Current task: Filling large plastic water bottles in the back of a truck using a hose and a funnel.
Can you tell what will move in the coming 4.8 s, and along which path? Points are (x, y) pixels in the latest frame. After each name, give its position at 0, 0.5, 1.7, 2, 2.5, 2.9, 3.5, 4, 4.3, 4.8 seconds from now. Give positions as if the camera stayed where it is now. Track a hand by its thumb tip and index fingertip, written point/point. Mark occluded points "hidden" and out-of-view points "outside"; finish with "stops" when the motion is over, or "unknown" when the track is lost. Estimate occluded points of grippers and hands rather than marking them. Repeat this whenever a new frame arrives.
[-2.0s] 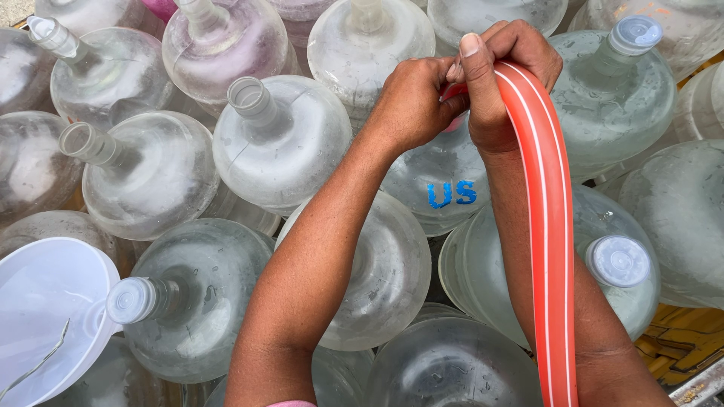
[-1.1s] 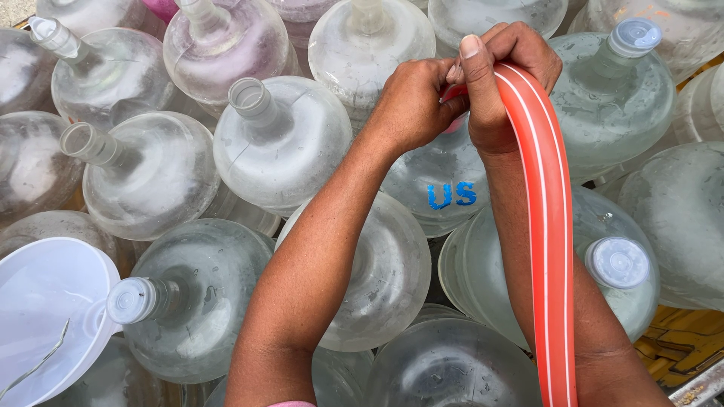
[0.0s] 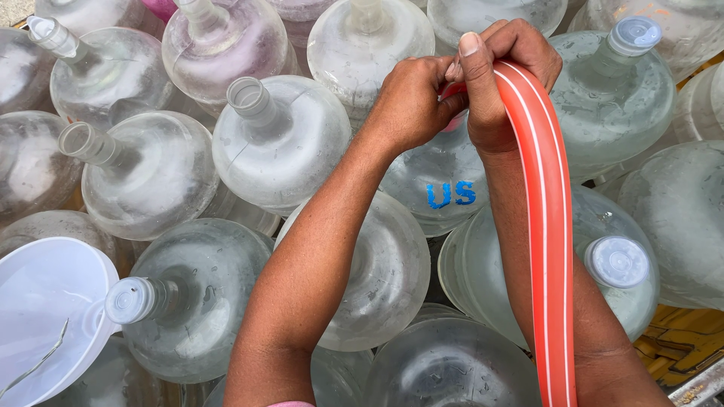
left hand: (469, 101)/(461, 87) (468, 100)/(461, 87) (470, 98)/(461, 84) (470, 98)/(461, 84) (469, 97)/(460, 85) (469, 98)/(460, 83) (477, 96)/(468, 65) (478, 91)/(471, 63) (478, 93)/(464, 77) (476, 94)/(463, 77)
right hand: (466, 40)/(478, 74) (466, 37)/(478, 73) (467, 37)/(478, 74) (467, 36)/(478, 73) (467, 36)/(480, 71) (468, 34)/(481, 66) (479, 26)/(492, 54) (480, 25)/(494, 50) stops

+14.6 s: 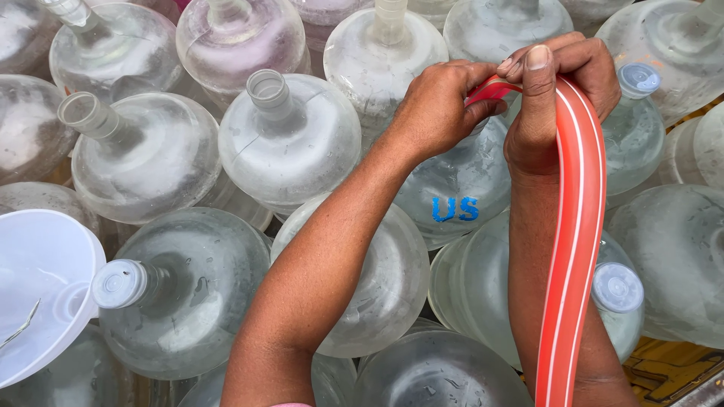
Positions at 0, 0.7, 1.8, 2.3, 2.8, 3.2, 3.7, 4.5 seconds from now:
red hose with white stripes: (579, 215) (582, 218) (614, 279) outside outside outside (333, 348) (339, 333)
white plastic bottle cap: hidden hidden outside outside outside outside (227, 5) (326, 14)
left hand: (504, 110)/(499, 83) (508, 110)/(504, 80) (535, 109)/(543, 66) (327, 298)/(319, 266) (120, 300)/(98, 275) (97, 260)/(84, 241) (224, 14)/outside outside/(315, 1)
right hand: (537, 50)/(542, 71) (539, 50)/(541, 73) (577, 46)/(574, 73) (287, 294)/(310, 303) (280, 309)/(296, 294) (305, 306)/(305, 269) (323, 307)/(302, 261) (351, 314)/(333, 267)

